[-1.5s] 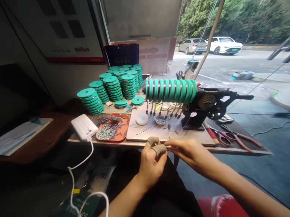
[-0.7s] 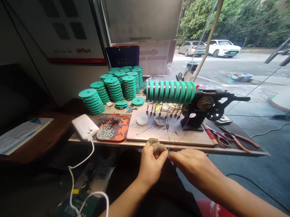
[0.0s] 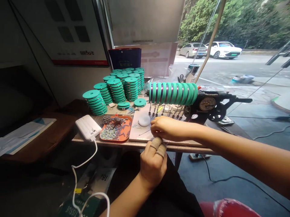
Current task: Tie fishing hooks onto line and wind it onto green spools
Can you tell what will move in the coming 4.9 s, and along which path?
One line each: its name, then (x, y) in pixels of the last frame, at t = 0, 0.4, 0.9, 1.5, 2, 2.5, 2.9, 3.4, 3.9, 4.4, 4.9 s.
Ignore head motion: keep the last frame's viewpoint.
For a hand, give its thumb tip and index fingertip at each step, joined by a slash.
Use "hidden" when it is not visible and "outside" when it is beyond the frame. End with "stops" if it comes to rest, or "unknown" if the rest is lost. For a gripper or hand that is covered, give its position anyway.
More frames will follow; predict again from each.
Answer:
thin pink fishing line: (172, 150) (173, 148) (172, 155) (178, 150) (176, 150) (177, 150) (178, 151) (180, 150) (178, 150) (177, 149) (175, 150)
left hand: (163, 150)/(169, 146) (171, 152)/(169, 151) (174, 153)/(172, 154) (174, 152)/(174, 155) (175, 152)/(174, 154) (176, 153)/(174, 152) (177, 156)/(176, 153) (180, 155)/(177, 154) (181, 155)/(177, 153) (175, 160)/(177, 155) (172, 162)/(175, 155)
right hand: (155, 134)/(158, 138) (180, 152)/(175, 154) (173, 161)/(176, 169) (186, 150)/(183, 150) (178, 151)/(178, 154) (185, 154)/(182, 153) (181, 153)/(179, 153) (186, 154)/(181, 153) (183, 155)/(177, 157) (177, 150)/(176, 150) (175, 151)/(174, 153)

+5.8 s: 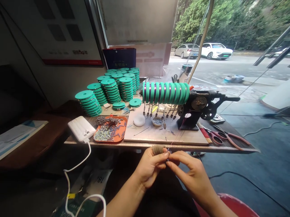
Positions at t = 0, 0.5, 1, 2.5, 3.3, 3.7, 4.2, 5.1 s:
thin pink fishing line: (169, 154) (174, 146) (172, 145) (155, 148) (146, 146) (152, 149) (151, 152) hidden
left hand: (173, 155)/(171, 153) (171, 152)/(172, 154) (174, 148)/(170, 153) (150, 145)/(153, 147) (142, 148)/(144, 149) (135, 162)/(134, 163) (146, 160)/(144, 160) (124, 165)/(125, 161)
right hand: (169, 162)/(166, 162) (181, 143)/(179, 147) (178, 141)/(177, 146) (164, 146)/(164, 143) (156, 152)/(153, 150) (179, 142)/(175, 151) (224, 172)/(217, 177) unknown

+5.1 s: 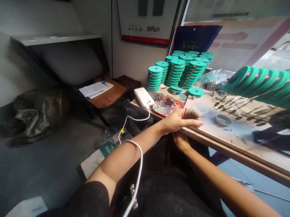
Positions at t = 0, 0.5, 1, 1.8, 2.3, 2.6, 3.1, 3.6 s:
red and yellow lighter: outside outside outside outside outside outside (229, 128) (256, 109)
left hand: (207, 125)/(200, 125) (223, 125)/(226, 140) (230, 136)/(231, 147) (246, 148)/(242, 152) (237, 145)/(238, 146) (245, 152)/(245, 152) (248, 159)/(257, 164) (254, 132)/(264, 132)

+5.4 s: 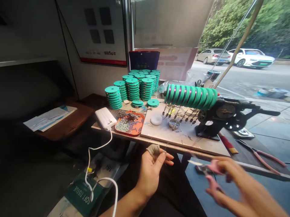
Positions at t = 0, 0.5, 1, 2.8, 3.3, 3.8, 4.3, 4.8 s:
pink-handled scissors: (208, 171) (180, 164) (180, 163) (240, 154) stops
small gray metal sleeve: hidden hidden hidden hidden hidden (174, 124) (152, 165) (167, 145)
left hand: (167, 151)/(166, 154) (164, 152)/(166, 155) (164, 151)/(165, 154) (164, 149)/(164, 138) (162, 133)/(168, 132) (171, 139)/(170, 141) (136, 149)/(136, 152) (153, 126)/(152, 127)
right hand: (206, 183)/(208, 175) (186, 175)/(186, 170) (186, 174)/(186, 169) (232, 149)/(242, 149) (173, 119)/(173, 119) (177, 126)/(175, 125) (160, 160)/(157, 167) (163, 152)/(159, 153)

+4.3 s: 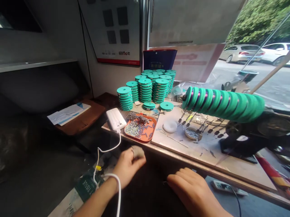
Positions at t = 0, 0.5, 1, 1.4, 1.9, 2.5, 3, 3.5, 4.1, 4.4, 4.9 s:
thin pink fishing line: hidden hidden hidden hidden hidden (196, 163) (197, 160) (190, 162) (188, 162) stops
small gray metal sleeve: (165, 182) (184, 159) (198, 141) hidden hidden hidden hidden hidden hidden hidden hidden
left hand: (146, 158)/(146, 162) (166, 133)/(165, 133) (171, 158)/(169, 153) (173, 163)/(170, 162) (179, 163)/(175, 163) (197, 163)/(194, 162) (201, 163)/(200, 165) (190, 162)/(190, 166) (188, 162)/(187, 165) stops
right hand: (175, 178)/(170, 185) (179, 167)/(174, 168) (204, 143)/(200, 146) (199, 138)/(199, 141) (203, 149)/(200, 147) (201, 163)/(199, 164) (198, 161)/(195, 160) (193, 166)/(190, 165) (191, 164)/(188, 165) stops

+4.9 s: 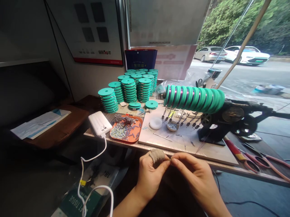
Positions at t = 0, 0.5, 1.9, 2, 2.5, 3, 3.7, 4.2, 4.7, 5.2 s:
small gray metal sleeve: hidden hidden hidden hidden hidden hidden (179, 160) (180, 165) (179, 162) (173, 161)
left hand: (170, 159)/(171, 163) (167, 160)/(170, 166) (169, 161)/(171, 165) (168, 161)/(171, 166) (167, 161)/(170, 167) (168, 160)/(170, 168) (153, 170)/(157, 164) (162, 189)/(168, 192) unknown
right hand: (173, 160)/(171, 163) (172, 161)/(169, 165) (172, 162)/(170, 165) (172, 161)/(170, 164) (173, 162)/(171, 166) (173, 162)/(171, 166) (187, 162)/(185, 162) (186, 164)/(184, 166) (185, 161)/(183, 166) (180, 158)/(178, 163)

